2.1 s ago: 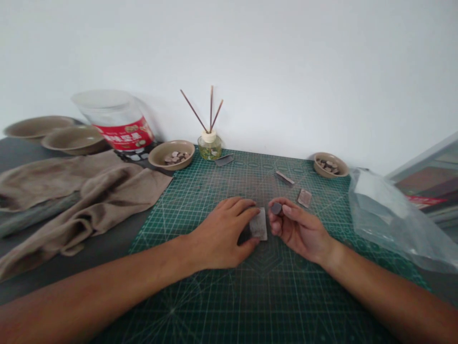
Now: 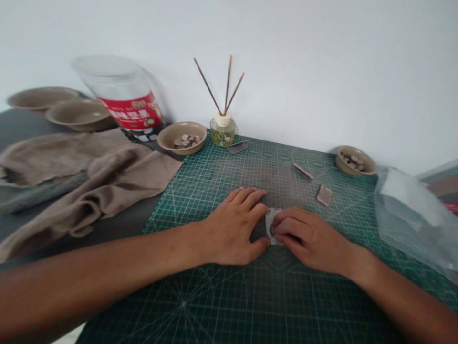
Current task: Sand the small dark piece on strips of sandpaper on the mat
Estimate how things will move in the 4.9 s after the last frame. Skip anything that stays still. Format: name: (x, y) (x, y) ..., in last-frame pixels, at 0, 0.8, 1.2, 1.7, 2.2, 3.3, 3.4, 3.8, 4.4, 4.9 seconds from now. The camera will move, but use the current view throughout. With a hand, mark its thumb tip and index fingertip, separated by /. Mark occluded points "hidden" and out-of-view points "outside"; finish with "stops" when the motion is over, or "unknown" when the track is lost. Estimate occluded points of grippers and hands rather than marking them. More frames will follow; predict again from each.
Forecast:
small dark round piece: (273, 229) (272, 233) (271, 229) (274, 224) (274, 216) (276, 218) (280, 233) (277, 231) (280, 219) (274, 231)
right hand: (277, 236)/(272, 239) (278, 242)/(273, 244) (279, 236)/(273, 238) (278, 231)/(274, 233) (280, 226)/(277, 229) (282, 229)/(280, 234) (282, 235)/(281, 241) (281, 233)/(279, 237) stops

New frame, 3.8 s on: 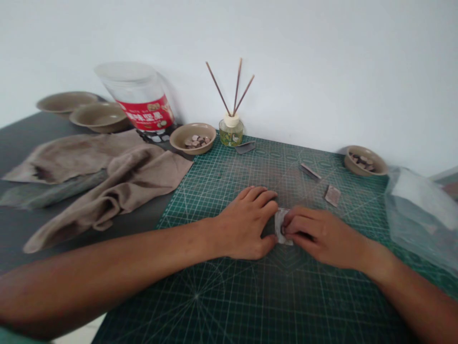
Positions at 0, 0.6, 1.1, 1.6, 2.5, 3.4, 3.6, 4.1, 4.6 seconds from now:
small dark round piece: (283, 229) (286, 217) (281, 229) (284, 216) (276, 221) (284, 228) (281, 213) (281, 230) (279, 211)

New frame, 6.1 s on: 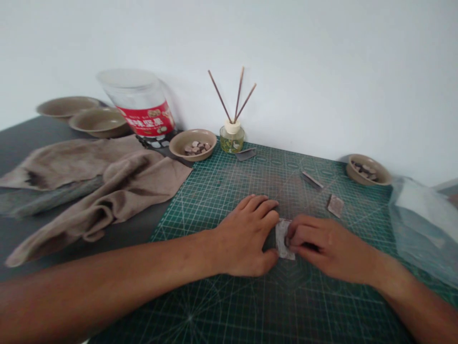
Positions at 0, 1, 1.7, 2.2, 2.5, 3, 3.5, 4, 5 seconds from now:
small dark round piece: (288, 241) (287, 243) (282, 243) (288, 218) (286, 219) (285, 243) (283, 220) (283, 245) (288, 242)
right hand: (289, 241)/(289, 247) (289, 240)/(289, 247) (290, 241)/(289, 247) (291, 232)/(288, 236) (291, 233)/(289, 238) (288, 240)/(287, 247) (290, 233)/(289, 238) (287, 241)/(288, 248) (288, 240)/(290, 245)

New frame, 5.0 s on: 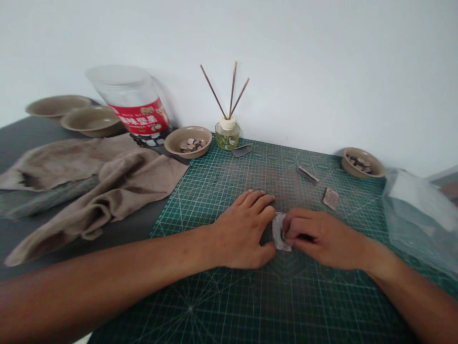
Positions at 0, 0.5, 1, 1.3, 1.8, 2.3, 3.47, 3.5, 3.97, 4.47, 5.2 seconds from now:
small dark round piece: (284, 234) (280, 211) (276, 233) (276, 232) (281, 213) (279, 239) (288, 225) (288, 226) (279, 244) (270, 262) (289, 220)
light grey sandpaper strip: (280, 231) (279, 230) (278, 232) (278, 231) (278, 230) (279, 230) hidden hidden hidden (312, 201) (312, 201)
left hand: (272, 245)/(273, 219) (271, 245)/(273, 218) (271, 245)/(272, 218) (271, 245)/(273, 219) (271, 245)/(273, 217) (272, 245)/(274, 217) (292, 242)/(305, 221) (294, 244)/(306, 224) (302, 241)/(302, 242) (268, 175)/(273, 183) (246, 163)/(249, 153)
right hand: (285, 232)/(286, 237) (285, 225)/(285, 230) (283, 229)/(283, 234) (285, 232)/(285, 237) (286, 228)/(285, 233) (284, 236)/(284, 242) (298, 229)/(292, 224) (298, 229)/(291, 224) (300, 242)/(296, 241) (275, 268)/(258, 234) (291, 224)/(288, 199)

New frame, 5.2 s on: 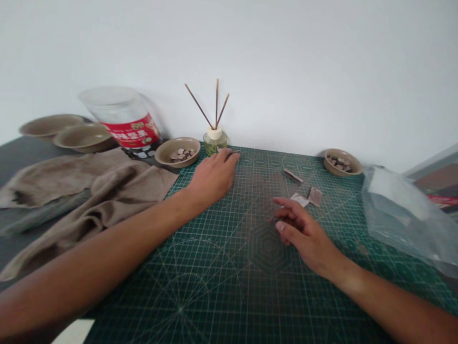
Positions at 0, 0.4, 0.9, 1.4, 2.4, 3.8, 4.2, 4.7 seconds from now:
small dark round piece: (275, 221) (276, 223) (281, 230) hidden hidden (263, 224) (264, 231) (259, 221)
darker grey sandpaper strip: (233, 157) (242, 180) (264, 235) (262, 230) (259, 222) stops
right hand: (276, 225)/(274, 202) (277, 227)/(272, 207) (287, 230)/(281, 220) (286, 236)/(281, 224) (266, 228)/(263, 224) (266, 230)/(262, 233) (268, 232)/(264, 236) (267, 223)/(262, 227)

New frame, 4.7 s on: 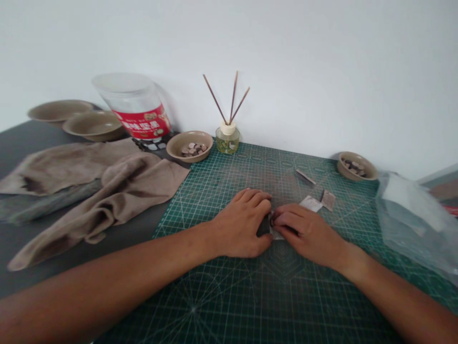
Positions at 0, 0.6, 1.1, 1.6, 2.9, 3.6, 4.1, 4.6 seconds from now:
small dark round piece: (273, 222) (277, 234) (277, 216) (277, 234) (275, 227) (279, 232) (277, 215) (280, 236)
right hand: (281, 224)/(276, 228) (282, 232)/(280, 238) (283, 227)/(281, 232) (281, 231)/(280, 238) (280, 233)/(277, 237) (284, 232)/(281, 238) (284, 226)/(282, 232) (283, 234)/(283, 242)

